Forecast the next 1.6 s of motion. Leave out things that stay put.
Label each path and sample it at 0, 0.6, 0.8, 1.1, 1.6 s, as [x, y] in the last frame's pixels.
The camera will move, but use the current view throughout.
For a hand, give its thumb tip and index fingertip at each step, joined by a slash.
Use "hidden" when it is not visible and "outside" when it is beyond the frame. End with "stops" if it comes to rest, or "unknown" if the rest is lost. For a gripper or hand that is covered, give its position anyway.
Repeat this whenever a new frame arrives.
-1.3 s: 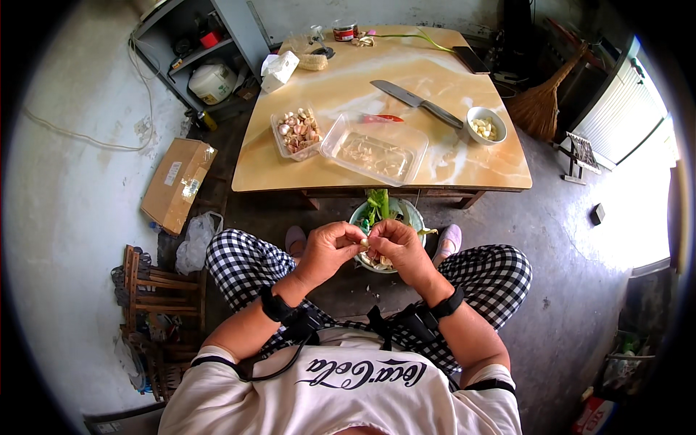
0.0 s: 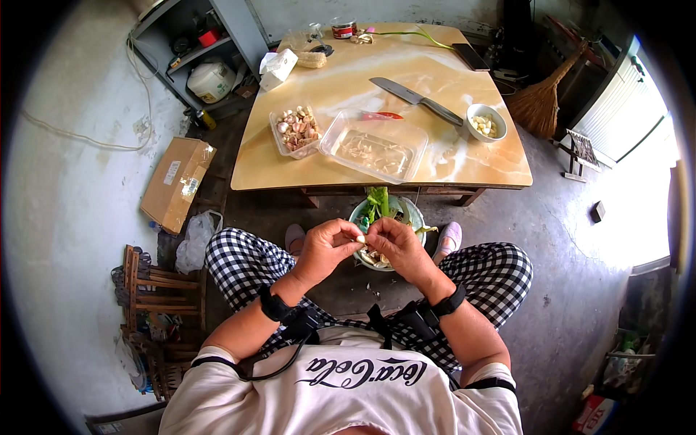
garlic clove: [361, 239] [354, 226] [354, 226] [354, 226] [347, 215]
left hand: [360, 244]/[360, 236] [347, 227]/[348, 225] [344, 226]/[346, 225] [347, 225]/[347, 224] [342, 213]/[341, 212]
right hand: [370, 237]/[371, 240] [385, 229]/[385, 229] [386, 234]/[384, 226] [386, 235]/[384, 229] [386, 241]/[382, 231]

